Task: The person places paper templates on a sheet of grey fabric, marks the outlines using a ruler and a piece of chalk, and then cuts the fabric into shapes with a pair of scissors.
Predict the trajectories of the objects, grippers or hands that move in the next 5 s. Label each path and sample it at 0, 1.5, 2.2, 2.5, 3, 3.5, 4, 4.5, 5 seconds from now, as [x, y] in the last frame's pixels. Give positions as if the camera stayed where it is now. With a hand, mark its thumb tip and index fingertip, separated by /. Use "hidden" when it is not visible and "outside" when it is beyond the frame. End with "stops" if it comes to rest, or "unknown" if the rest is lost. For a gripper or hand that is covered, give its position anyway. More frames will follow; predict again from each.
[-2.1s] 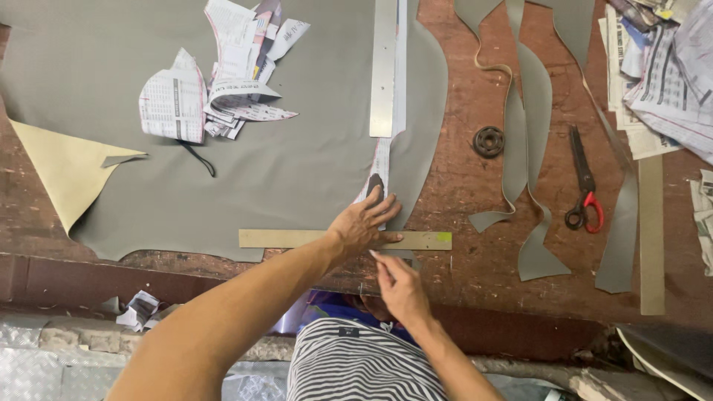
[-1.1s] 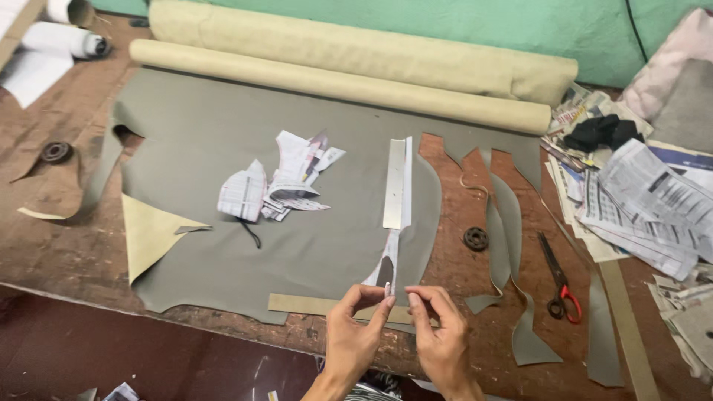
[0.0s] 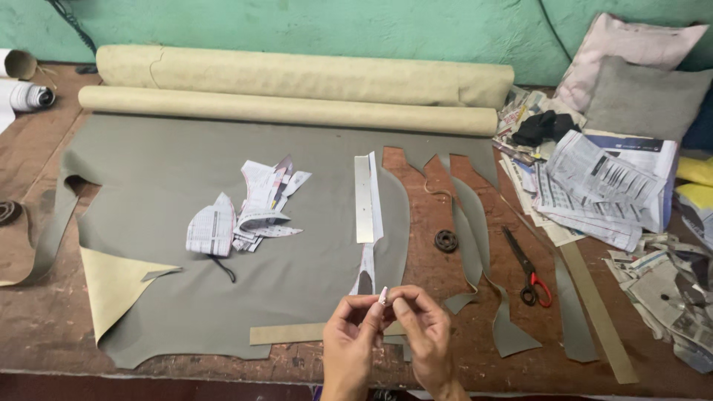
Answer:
white marking pencil: [382, 299] [313, 78] [291, 54] [289, 39] [298, 37] [289, 36] [295, 43] [325, 60] [338, 26]
left hand: [379, 308]/[382, 304] [312, 74]/[314, 55] [288, 48]/[285, 39] [289, 34]/[284, 28] [269, 31]/[281, 27] [274, 34]/[285, 35] [273, 34]/[282, 41] [275, 45]/[280, 52] [282, 51]/[283, 54]
right hand: [398, 305]/[387, 301] [325, 65]/[322, 66] [377, 111]/[377, 104] [326, 81]/[334, 56] [314, 62]/[316, 40] [296, 63]/[298, 35] [309, 65]/[308, 44] [328, 46]/[324, 56] [332, 28]/[329, 22]

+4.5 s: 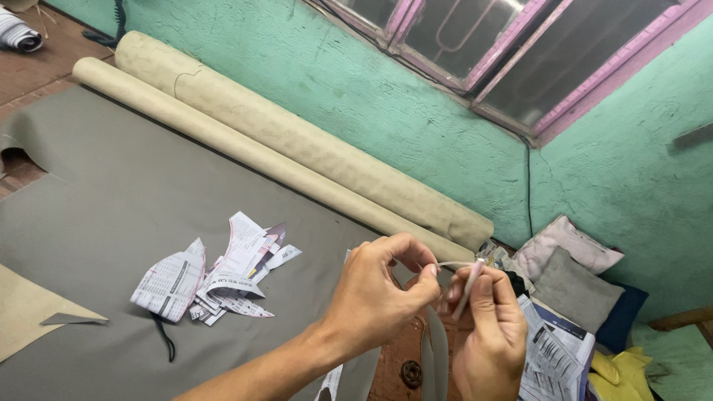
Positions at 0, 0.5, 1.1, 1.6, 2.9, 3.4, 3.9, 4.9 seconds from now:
white marking pencil: [468, 288] [512, 272] [485, 284] [482, 286] [500, 293] [511, 300] [507, 294] [507, 295]
thin translucent wrapper strip: [456, 264] [470, 263] [441, 258] [424, 258] [388, 256] [394, 258] [378, 253] [350, 244]
left hand: [434, 270]/[430, 272] [433, 273]/[427, 270] [390, 264]/[387, 262] [361, 257]/[361, 255] [271, 249]/[268, 243] [265, 248]/[264, 242] [231, 248]/[226, 242] [152, 230]/[144, 230]
right hand: [483, 282]/[464, 277] [504, 271]/[497, 256] [486, 276]/[479, 253] [485, 277]/[475, 264] [511, 303]/[499, 280] [514, 296]/[505, 281] [526, 288]/[500, 272] [533, 283]/[497, 281]

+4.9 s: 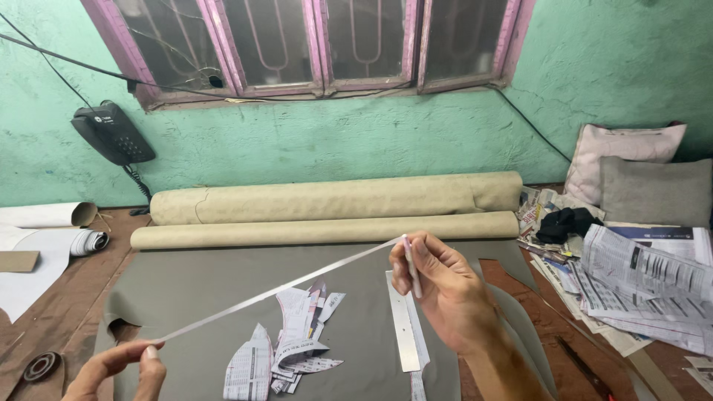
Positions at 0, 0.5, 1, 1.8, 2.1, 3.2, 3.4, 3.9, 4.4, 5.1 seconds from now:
white marking pencil: [411, 265] [394, 253] [463, 332] hidden hidden outside outside outside outside hidden
wide silver metal ruler: [402, 320] [402, 320] [402, 320] [410, 321] [410, 314] outside outside [500, 394] outside [422, 357]
left hand: [152, 350]/[149, 353] [149, 374]/[145, 373] outside outside/[427, 389] outside/[430, 383] [425, 369]/[422, 347] [427, 368]/[424, 338] [425, 373]/[419, 331] [419, 343]/[422, 326] [437, 318]/[437, 315]
right hand: [424, 243]/[401, 256] [407, 236]/[387, 246] [459, 310]/[442, 309] [404, 341]/[425, 332] [404, 326]/[425, 320] outside [509, 399]/outside outside outside [417, 364]/[434, 351]

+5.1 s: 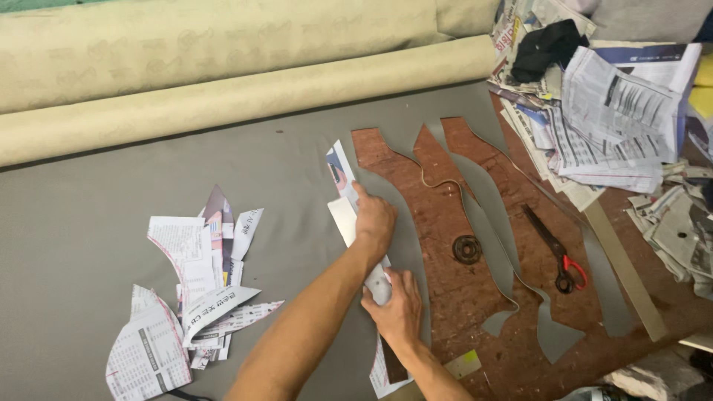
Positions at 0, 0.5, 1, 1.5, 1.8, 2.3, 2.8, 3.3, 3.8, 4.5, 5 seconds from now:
white marking pencil: hidden hidden [433, 385] [444, 370] [451, 362] [424, 197] [449, 173] [459, 174] [419, 286] [446, 298] [405, 232]
long tan ruler with green tip: [408, 393] [408, 393] [408, 393] hidden hidden hidden hidden hidden hidden [378, 265] [368, 179]
wide silver metal ruler: [359, 251] [343, 213] stops
left hand: [380, 220]/[379, 212] [375, 220]/[371, 209] [338, 267]/[345, 248] [274, 400]/[277, 382] [278, 300]/[277, 279] [295, 132]/[294, 98] [278, 84]/[292, 50] [305, 213]/[315, 182] [293, 356]/[297, 325] [307, 237]/[309, 206] [312, 131]/[327, 106]
right hand: [365, 293]/[384, 273] [343, 248]/[362, 239] [423, 390]/[418, 358] [435, 390]/[438, 385] [437, 339]/[437, 327] [433, 199]/[431, 169] [458, 173]/[460, 151] [468, 183]/[468, 179] [429, 302]/[414, 302] [425, 301]/[432, 283] [384, 244]/[399, 224]

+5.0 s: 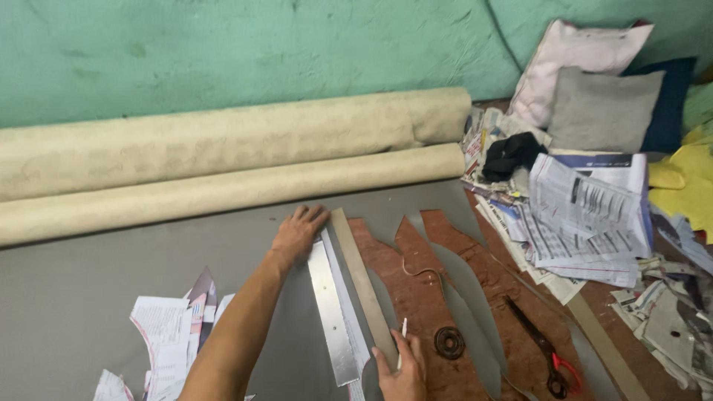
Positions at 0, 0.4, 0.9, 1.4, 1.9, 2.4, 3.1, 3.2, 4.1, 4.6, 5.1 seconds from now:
white marking pencil: [402, 342] [413, 368] [407, 368] [406, 365] [407, 363] [408, 364] [407, 365] [406, 364] [363, 326] [366, 342] [368, 358]
left hand: [311, 236]/[326, 213] [311, 233]/[331, 213] [319, 234]/[330, 215] [318, 234]/[330, 214] [319, 235]/[330, 215] [319, 235]/[330, 215] [311, 234]/[331, 216] [311, 234]/[330, 215] [341, 223]/[336, 210] stops
right hand: [380, 356]/[395, 332] [390, 384]/[401, 358] [384, 381]/[396, 358] [382, 375]/[394, 354] [383, 374]/[396, 353] [383, 377]/[397, 354] [383, 376]/[398, 355] [382, 376]/[397, 355] [359, 328]/[361, 315] [316, 249]/[318, 250] [365, 362]/[370, 349]

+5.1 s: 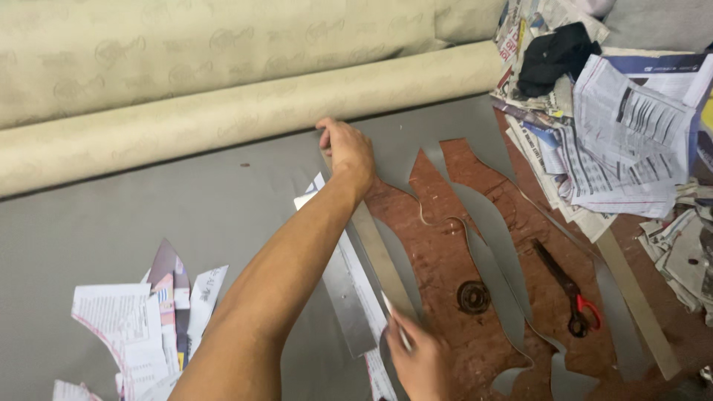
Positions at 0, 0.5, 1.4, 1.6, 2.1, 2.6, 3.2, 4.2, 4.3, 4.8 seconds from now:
white marking pencil: [396, 319] [400, 327] [376, 273] [446, 395] [443, 317] [494, 364] outside outside outside outside
long tan ruler with green tip: [372, 241] [369, 236] [367, 237] [377, 245] [363, 245] [423, 298] outside outside outside outside
left hand: [347, 159]/[336, 153] [344, 157]/[341, 146] [345, 165]/[333, 158] [352, 159]/[348, 147] outside outside outside outside stops
right hand: [392, 324]/[396, 308] [408, 351]/[406, 326] [382, 300]/[383, 281] outside/[445, 394] [415, 360]/[432, 330] outside/[482, 372] outside outside outside outside

